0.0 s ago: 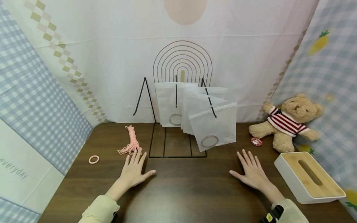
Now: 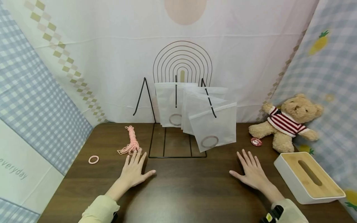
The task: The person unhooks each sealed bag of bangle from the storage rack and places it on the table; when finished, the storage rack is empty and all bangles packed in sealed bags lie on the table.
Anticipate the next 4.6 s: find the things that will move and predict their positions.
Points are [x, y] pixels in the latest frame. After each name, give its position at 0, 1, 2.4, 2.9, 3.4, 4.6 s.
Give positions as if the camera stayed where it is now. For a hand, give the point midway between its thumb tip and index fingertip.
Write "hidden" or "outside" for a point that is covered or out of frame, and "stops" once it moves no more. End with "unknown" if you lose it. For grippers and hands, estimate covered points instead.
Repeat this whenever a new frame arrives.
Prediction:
white sealed bag with pink bangle: [214, 127] [208, 129] [225, 152] [251, 150] [237, 146] [237, 150]

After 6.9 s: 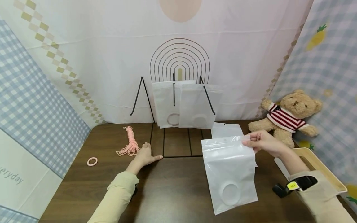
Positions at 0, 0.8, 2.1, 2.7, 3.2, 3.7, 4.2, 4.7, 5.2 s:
white sealed bag with white bangle: [230, 173] [244, 197] [233, 199] stops
white sealed bag with pale bangle: [200, 107] [200, 107] [200, 107] [200, 108] [205, 119] [212, 138] [189, 171] [188, 191] [188, 193]
right hand: [243, 144] [248, 171] [231, 116] [220, 91] [225, 102] [232, 118] [208, 145] [198, 160] [200, 164]

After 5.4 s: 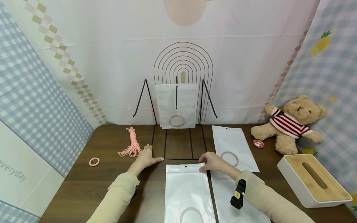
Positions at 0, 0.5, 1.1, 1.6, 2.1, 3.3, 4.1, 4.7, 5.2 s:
white sealed bag with brownish bangle: [177, 107] [177, 107] [177, 107] [177, 107] [177, 107] [178, 105] [177, 105] [180, 123] [171, 144]
left hand: [158, 152] [158, 152] [158, 152] [161, 140] [164, 96] [165, 99] [164, 95] [162, 108] [149, 122]
right hand: [200, 165] [203, 149] stops

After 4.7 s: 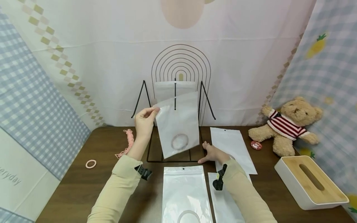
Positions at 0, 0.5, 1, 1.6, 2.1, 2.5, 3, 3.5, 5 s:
white sealed bag with brownish bangle: [178, 124] [169, 145] [133, 177] [136, 201] [138, 199] stops
white sealed bag with white bangle: [175, 89] [175, 89] [175, 89] [175, 89] [175, 89] [175, 89] [175, 99] [178, 123] hidden
left hand: [160, 109] [147, 123] [117, 158] [127, 176] [136, 166] [163, 102] [163, 92] [160, 107] unknown

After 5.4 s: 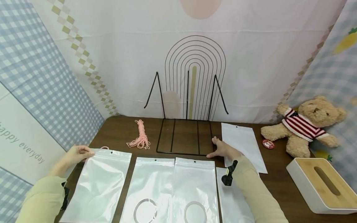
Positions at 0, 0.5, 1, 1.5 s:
white sealed bag with white bangle: [100, 186] [101, 190] [108, 188] [109, 188]
left hand: [95, 154] [98, 162] [102, 159] [123, 148]

